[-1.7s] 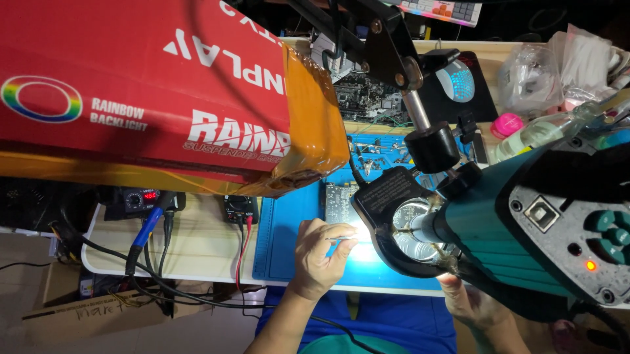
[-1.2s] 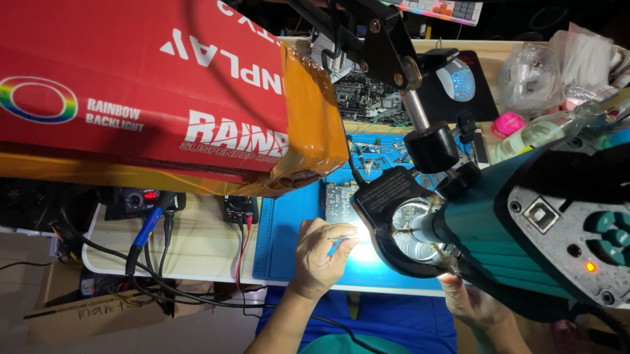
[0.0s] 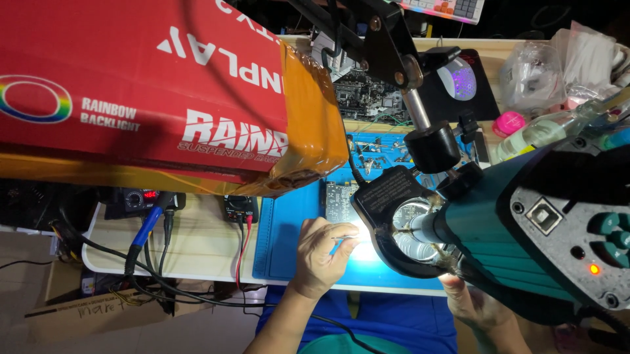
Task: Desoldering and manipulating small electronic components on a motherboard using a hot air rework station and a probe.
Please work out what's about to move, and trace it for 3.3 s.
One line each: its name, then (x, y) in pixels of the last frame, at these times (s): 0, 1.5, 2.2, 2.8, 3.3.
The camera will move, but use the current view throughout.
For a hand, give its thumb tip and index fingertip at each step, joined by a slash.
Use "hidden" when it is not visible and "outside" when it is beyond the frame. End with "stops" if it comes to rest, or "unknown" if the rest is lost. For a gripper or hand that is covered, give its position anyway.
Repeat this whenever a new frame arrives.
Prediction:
black metal tweezers: (338, 238) (338, 238) (338, 238) (329, 237) (306, 256)
left hand: (359, 236)/(355, 232) (357, 234)/(355, 232) (358, 235)/(355, 231) (340, 236)/(341, 230) (308, 256)/(314, 249)

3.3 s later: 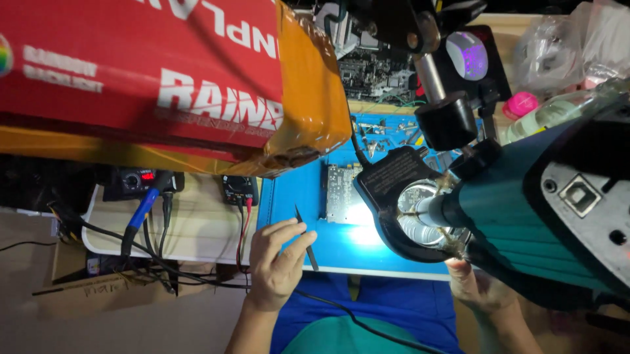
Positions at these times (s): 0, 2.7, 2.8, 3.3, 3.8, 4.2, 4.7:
black metal tweezers: (306, 239) (296, 232) (296, 232) (305, 245) (306, 244) (288, 245) (323, 230)
hot air gun with metal nozzle: (429, 233) (440, 231) (442, 232) (433, 230) stops
left hand: (309, 239)/(315, 231) (266, 276)/(261, 267) (292, 254)/(301, 244) (297, 243)/(311, 236) (301, 242)/(310, 237) (296, 245)/(303, 233) (340, 231)/(339, 224)
right hand: (453, 261)/(479, 221) (462, 258)/(489, 228) (460, 257)/(495, 234) (459, 258)/(486, 228) stops

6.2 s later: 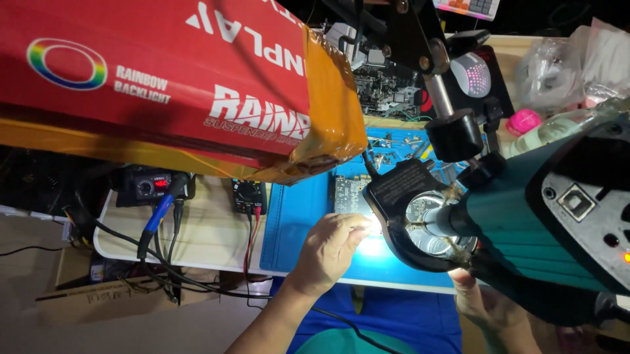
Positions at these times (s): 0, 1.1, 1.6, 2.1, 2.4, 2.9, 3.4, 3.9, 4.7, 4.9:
black metal tweezers: (352, 229) (324, 233) (311, 235) (306, 234) (305, 235) (305, 234) (308, 236) (314, 235) (351, 225) (354, 223)
left hand: (366, 233)/(367, 222) (325, 237)/(327, 228) (303, 241)/(305, 232) (300, 239)/(299, 232) (300, 239)/(298, 233) (305, 238)/(297, 231) (309, 238)/(304, 230) (329, 238)/(332, 227) (363, 225)/(364, 223) (367, 225)/(366, 220)
right hand: (457, 274)/(488, 240) (456, 275)/(480, 235) (457, 273)/(483, 244) (455, 276)/(491, 235) (459, 261)/(460, 273) (456, 273)/(491, 243) (455, 274)/(485, 241) (458, 271)/(487, 243) (459, 274)/(488, 238) (461, 270)/(478, 251)

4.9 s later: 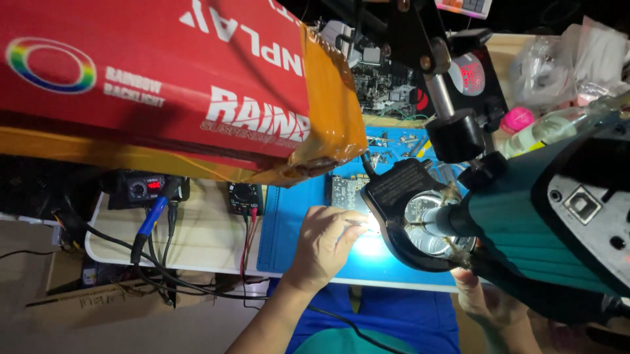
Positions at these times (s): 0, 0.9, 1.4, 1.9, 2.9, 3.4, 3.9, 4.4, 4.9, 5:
right hand: (460, 268)/(477, 250) (458, 274)/(476, 240) (456, 276)/(475, 235) (456, 275)/(479, 236) (454, 276)/(474, 234) (454, 275)/(476, 236) (455, 274)/(481, 237) (454, 275)/(475, 234) stops

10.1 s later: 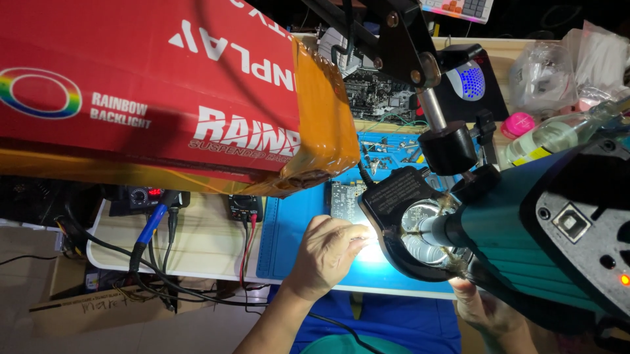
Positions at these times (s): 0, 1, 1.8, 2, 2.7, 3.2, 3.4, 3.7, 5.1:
hot air gun with metal nozzle: (431, 254) (431, 254) (430, 254) (431, 254) (473, 269) (474, 272) (465, 269) stops
right hand: (457, 284)/(481, 242) (457, 286)/(481, 245) (457, 286)/(480, 245) (457, 284)/(484, 250) (470, 285)/(482, 290) (481, 288)/(514, 287) (465, 289)/(484, 260) (456, 291)/(481, 253) (462, 295)/(502, 272)

